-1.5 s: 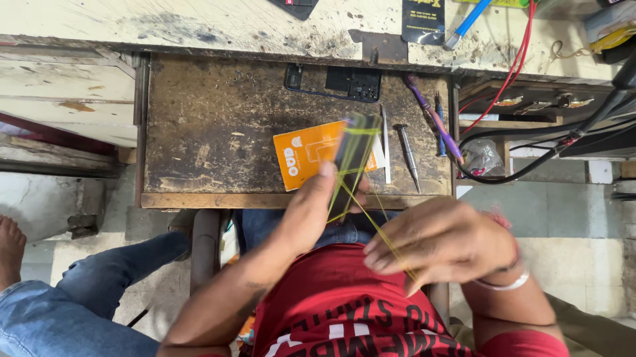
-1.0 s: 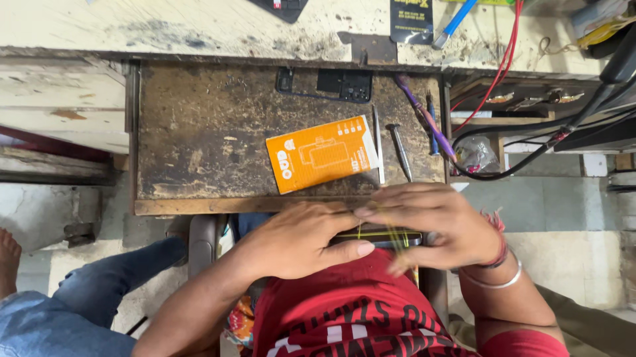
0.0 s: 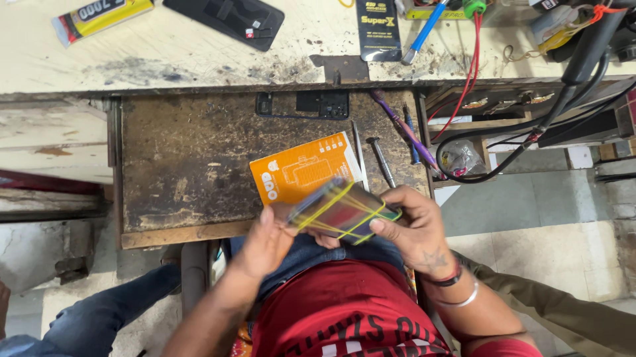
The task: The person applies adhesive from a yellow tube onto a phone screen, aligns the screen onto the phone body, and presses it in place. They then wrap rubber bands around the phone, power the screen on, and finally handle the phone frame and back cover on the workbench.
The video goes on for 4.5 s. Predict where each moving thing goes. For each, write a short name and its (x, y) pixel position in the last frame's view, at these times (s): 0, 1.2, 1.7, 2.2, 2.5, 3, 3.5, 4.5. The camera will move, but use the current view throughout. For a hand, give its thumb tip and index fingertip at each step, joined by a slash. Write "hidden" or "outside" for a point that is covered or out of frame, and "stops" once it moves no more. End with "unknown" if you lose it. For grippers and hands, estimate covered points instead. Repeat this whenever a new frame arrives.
smartphone: (343, 211) (230, 187) (237, 197) (245, 198) (250, 190) (274, 172) (327, 213) (306, 217)
yellow rubber band: (362, 222) (258, 202) (273, 210) (280, 207) (283, 201) (304, 182) (345, 233) (326, 232)
left hand: (281, 210)/(335, 212) (250, 196)/(252, 186) (262, 203)/(259, 194) (269, 201)/(270, 196) (271, 198)/(275, 185) (293, 182)/(303, 163) (333, 225)/(350, 185) (319, 231)/(337, 211)
right hand: (368, 226)/(373, 209) (437, 154)/(437, 148) (422, 126)/(429, 123) (420, 125)/(430, 123) (427, 143)/(437, 143) (455, 169)/(455, 171) (394, 205)/(391, 196) (413, 196)/(410, 207)

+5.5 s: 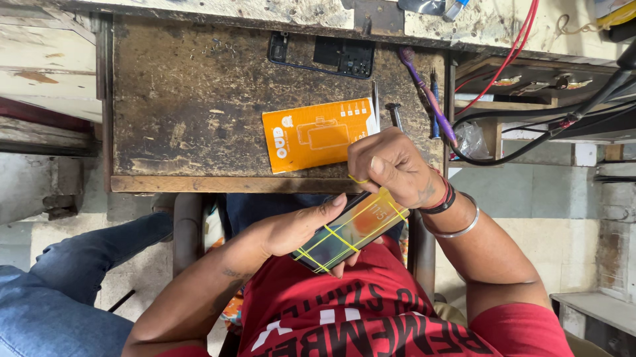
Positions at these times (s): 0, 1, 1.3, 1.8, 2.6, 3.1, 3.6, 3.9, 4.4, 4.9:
smartphone: (350, 230) (360, 220) (320, 187) (300, 181) (323, 184) (333, 160) (324, 159) (360, 206) (363, 192) (347, 183)
yellow rubber band: (341, 239) hidden hidden (311, 203) (321, 205) (328, 192) (335, 181) (335, 185) (335, 193) (335, 201)
yellow rubber band: (358, 180) (357, 197) (369, 174) (418, 160) (395, 179) (350, 201) (396, 137) (427, 192) (354, 184) (347, 182)
left hand: (338, 195)/(371, 239) (365, 233)/(335, 210) (290, 203)/(335, 177) (244, 182)/(338, 152) (279, 172)/(355, 175) (313, 161)/(337, 177) (284, 177)/(340, 147) (332, 206)/(359, 217) (357, 197)/(357, 193) (319, 176)/(364, 182)
right hand: (374, 164)/(374, 191) (363, 231)/(350, 203) (401, 196)/(393, 186) (489, 149)/(491, 95) (429, 165)/(360, 129) (371, 258)/(335, 199) (445, 125)/(407, 98) (431, 218)/(381, 163) (371, 203)/(369, 179) (383, 175)/(400, 135)

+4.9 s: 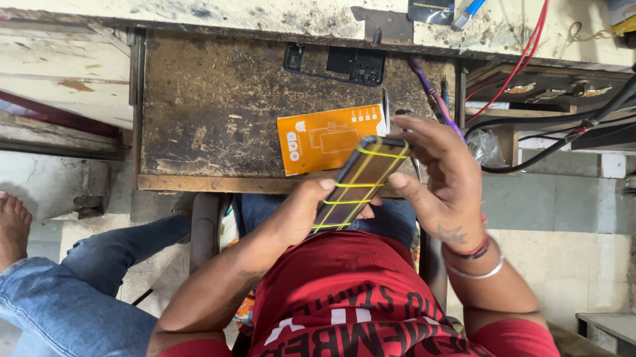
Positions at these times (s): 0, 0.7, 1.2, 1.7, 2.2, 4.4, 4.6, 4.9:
smartphone: (358, 185) (344, 180) (340, 180) (330, 178) (347, 184) hidden hidden hidden
yellow rubber band: (358, 184) (344, 181) (339, 181) (332, 180) (346, 185) hidden hidden hidden
left hand: (330, 178)/(374, 185) (301, 169)/(369, 167) (297, 157)/(369, 163) (291, 160)/(350, 147) (312, 163)/(369, 170) (265, 151)/(280, 143) (271, 149)/(286, 143) (249, 148)/(266, 140)
right hand: (392, 176)/(409, 137) (387, 200)/(387, 185) (392, 203)/(387, 179) (388, 211)/(375, 183) (402, 189)/(406, 149) unknown

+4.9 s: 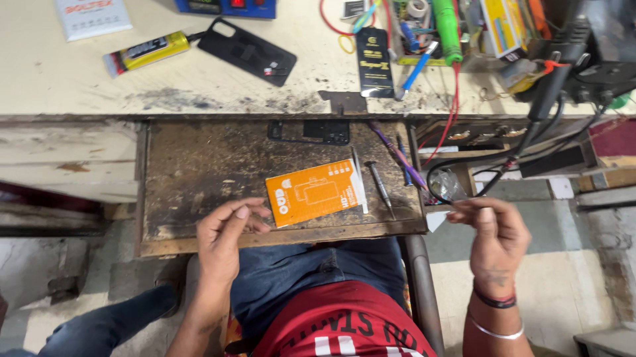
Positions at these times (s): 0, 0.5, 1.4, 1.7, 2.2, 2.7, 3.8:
black phone frame: (309, 132) (309, 132) (309, 132) (310, 134) (309, 138) (301, 154) (313, 178)
left hand: (243, 210)/(257, 200) (72, 266)/(92, 208) (276, 160)/(276, 146) (275, 157)/(281, 145) (284, 163)/(282, 153) (271, 150)/(264, 136) (222, 133)/(216, 131)
right hand: (488, 210)/(477, 202) (423, 206)/(417, 206) (344, 159)/(342, 152) (338, 152)/(337, 146) (345, 157)/(342, 152) (353, 169)/(339, 163) (353, 194)/(345, 186)

